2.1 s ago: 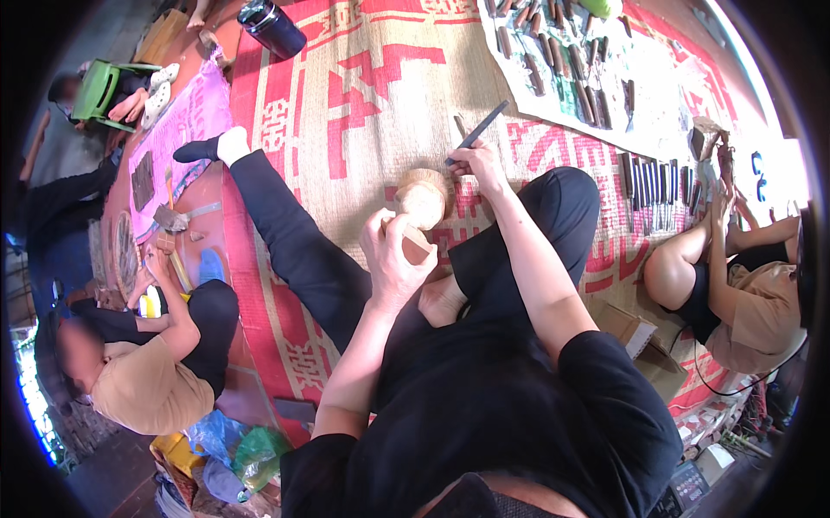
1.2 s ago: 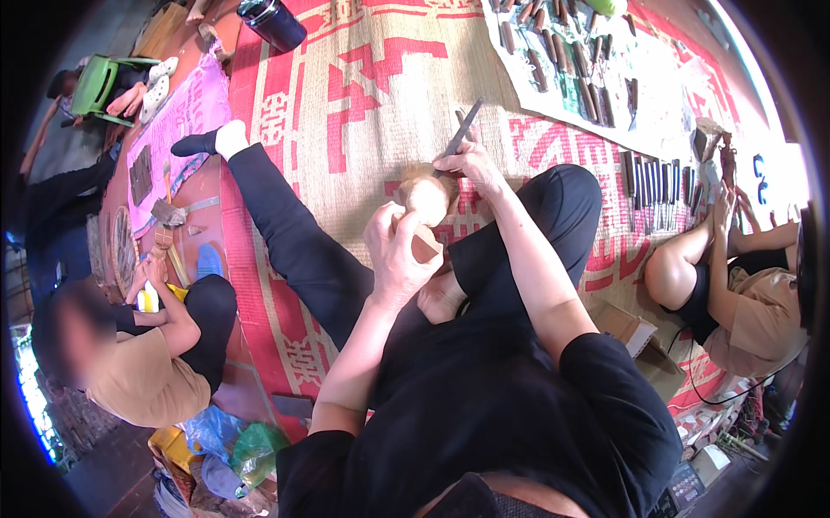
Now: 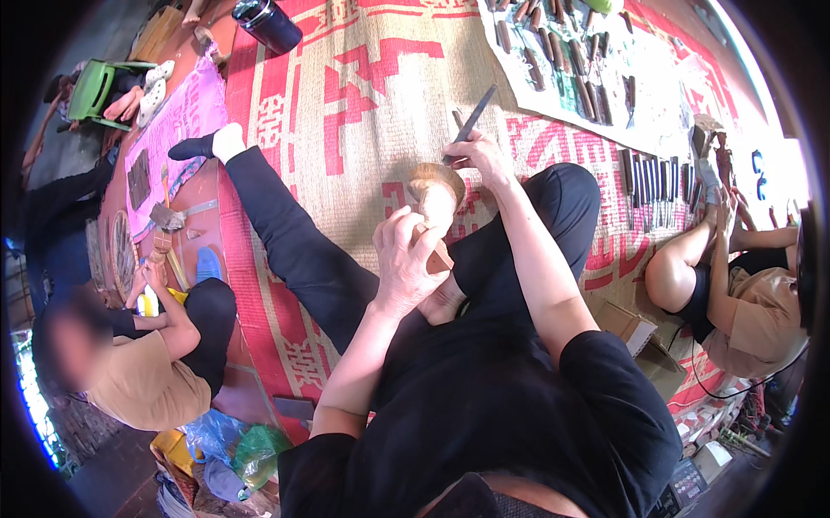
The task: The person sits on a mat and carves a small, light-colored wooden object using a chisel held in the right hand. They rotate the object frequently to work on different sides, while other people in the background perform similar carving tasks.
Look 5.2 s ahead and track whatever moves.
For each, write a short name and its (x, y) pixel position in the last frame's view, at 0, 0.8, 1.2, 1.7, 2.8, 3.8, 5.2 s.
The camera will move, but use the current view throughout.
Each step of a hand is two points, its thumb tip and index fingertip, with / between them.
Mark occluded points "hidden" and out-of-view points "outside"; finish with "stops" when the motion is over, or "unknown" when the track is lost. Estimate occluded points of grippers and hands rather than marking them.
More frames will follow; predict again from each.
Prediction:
left hand: (441, 262)/(444, 227) (442, 263)/(450, 231) (443, 264)/(452, 234) (445, 263)/(452, 236) (438, 264)/(443, 230) (431, 260)/(428, 226) (430, 252)/(419, 220)

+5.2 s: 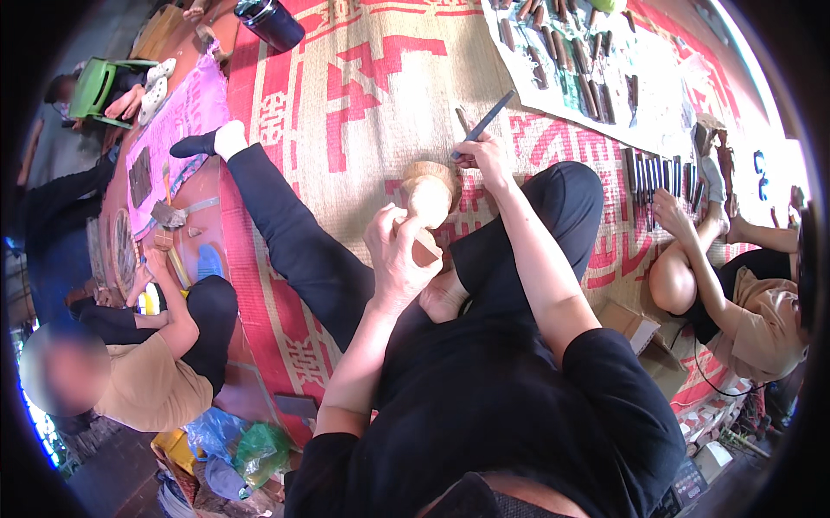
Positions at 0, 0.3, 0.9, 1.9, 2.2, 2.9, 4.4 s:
light wooden carved figurine: (428, 205) (426, 203) (421, 201) (421, 199) (423, 197) (423, 198) (408, 189)
dark flat metal chisel: (484, 124) (478, 126) (467, 132) (478, 133) (480, 135) (493, 147) (479, 143)
left hand: (433, 250)/(422, 217) (432, 247)/(421, 215) (428, 240)/(408, 212) (427, 234)/(409, 205) (428, 234)/(408, 206) (428, 233)/(409, 205) (408, 216)/(379, 193)
right hand: (456, 146)/(454, 141) (452, 148)/(453, 146) (440, 158)/(441, 157) (454, 152)/(454, 148) (456, 151)/(455, 147) (462, 157)/(464, 153) (449, 157)/(447, 155)

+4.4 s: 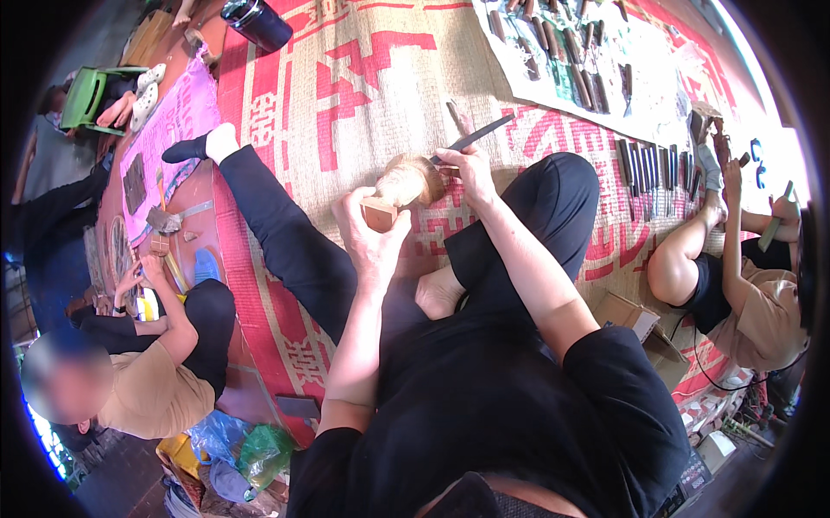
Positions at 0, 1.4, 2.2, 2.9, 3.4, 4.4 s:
light wooden carved figurine: (401, 186) (385, 177) (383, 176) (379, 174) (377, 174) (366, 189)
dark flat metal chisel: (472, 137) (470, 121) (467, 122) (450, 128) (461, 124) (446, 137)
left hand: (402, 214)/(371, 192) (364, 194)/(335, 184) (359, 194)/(333, 186) (357, 192)/(332, 186) (350, 190)/(328, 186) (350, 221)/(341, 220)
right hand: (443, 152)/(440, 150) (438, 137)/(437, 137) (436, 141)/(434, 139) (421, 151)/(419, 144) (433, 144)/(431, 140) (419, 161)/(409, 155)

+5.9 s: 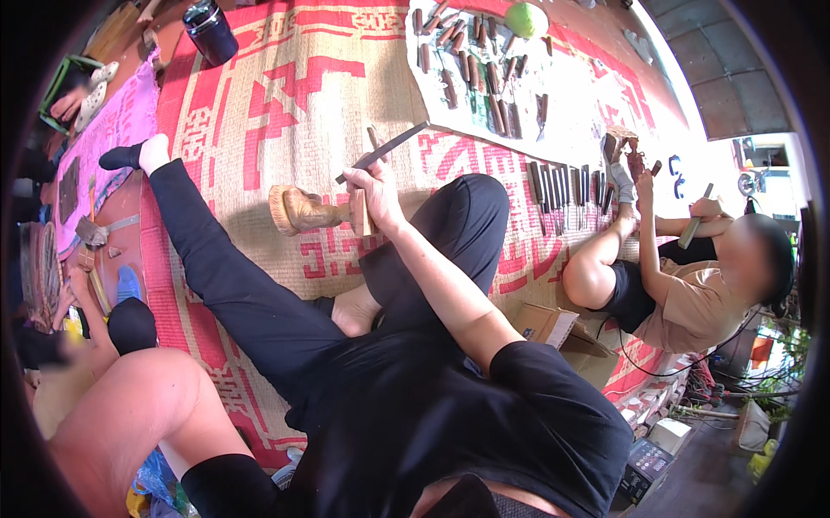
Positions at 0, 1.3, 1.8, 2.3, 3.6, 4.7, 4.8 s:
dark flat metal chisel: (383, 152) (383, 152) (383, 151) (392, 149) (435, 136) (399, 146) (399, 145)
left hand: (277, 440)/(280, 405) (321, 481)/(444, 479) unknown
right hand: (347, 171)/(351, 175) (346, 175)/(349, 176) (348, 179)/(352, 176) (367, 164)/(370, 168) (402, 138)/(400, 142) (374, 158)/(376, 157) (373, 158)/(375, 158)

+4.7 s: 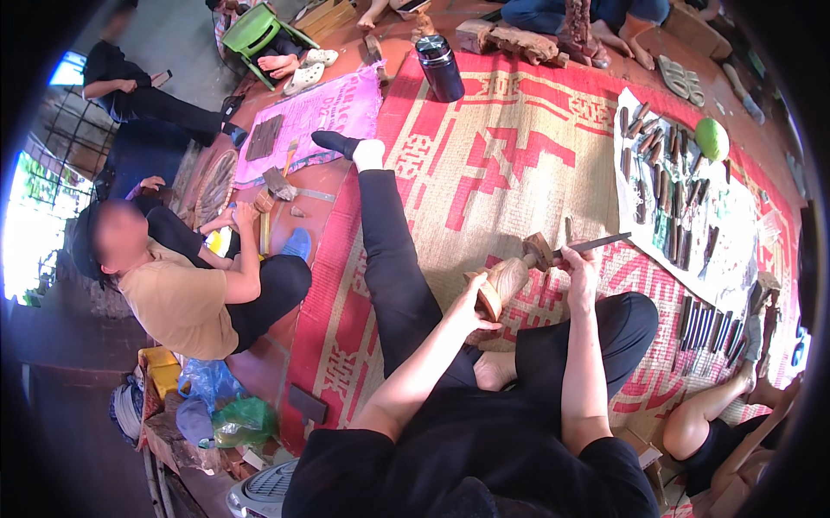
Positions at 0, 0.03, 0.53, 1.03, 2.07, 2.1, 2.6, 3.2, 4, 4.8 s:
dark flat metal chisel: (591, 245) (591, 244) (571, 240) (576, 244) (571, 248) (571, 248) (566, 249) (563, 250) stops
left hand: (483, 274)/(485, 285) (484, 275)/(486, 287) (479, 276)/(479, 285) (490, 283)/(473, 277) (486, 275)/(471, 269) stops
right hand: (568, 247)/(570, 247) (567, 247)/(569, 248) (542, 251)/(542, 247) (553, 249)/(552, 252) (551, 255)/(552, 255) (551, 255)/(552, 255) (544, 258)/(545, 257) (540, 260)/(541, 259) (540, 260)/(540, 259) (544, 253)/(541, 259)

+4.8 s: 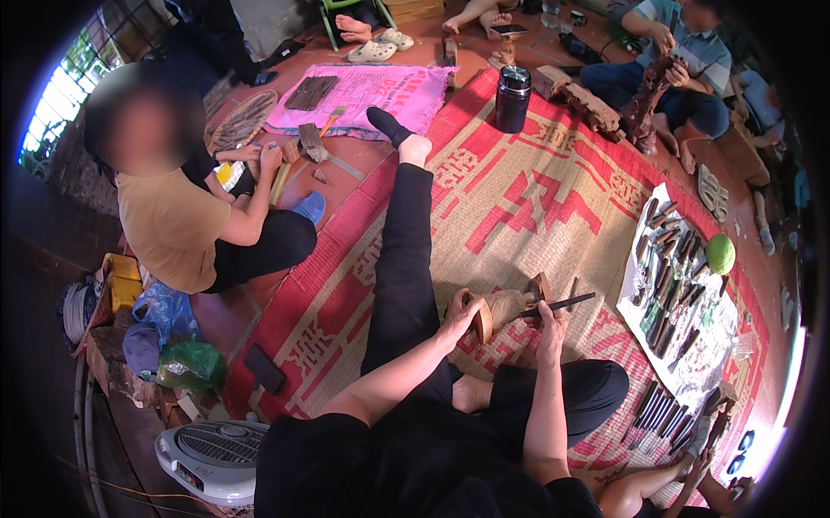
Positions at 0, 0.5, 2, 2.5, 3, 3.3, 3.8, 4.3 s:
dark flat metal chisel: (559, 304) (559, 305) (557, 305) (557, 308) (544, 312) stops
left hand: (480, 300)/(465, 288) (481, 300)/(469, 292) (488, 306)/(473, 293) (488, 307)/(473, 297) (488, 318)/(467, 294) (492, 331)/(469, 290) (493, 338)/(475, 285) (488, 339)/(475, 284)
right hand: (544, 301)/(539, 305) (543, 302)/(539, 304) (541, 303)/(539, 306) (538, 306)/(537, 307) (524, 313)/(523, 311) (529, 314)/(526, 310) (534, 314)/(535, 312) (531, 315)/(532, 314)

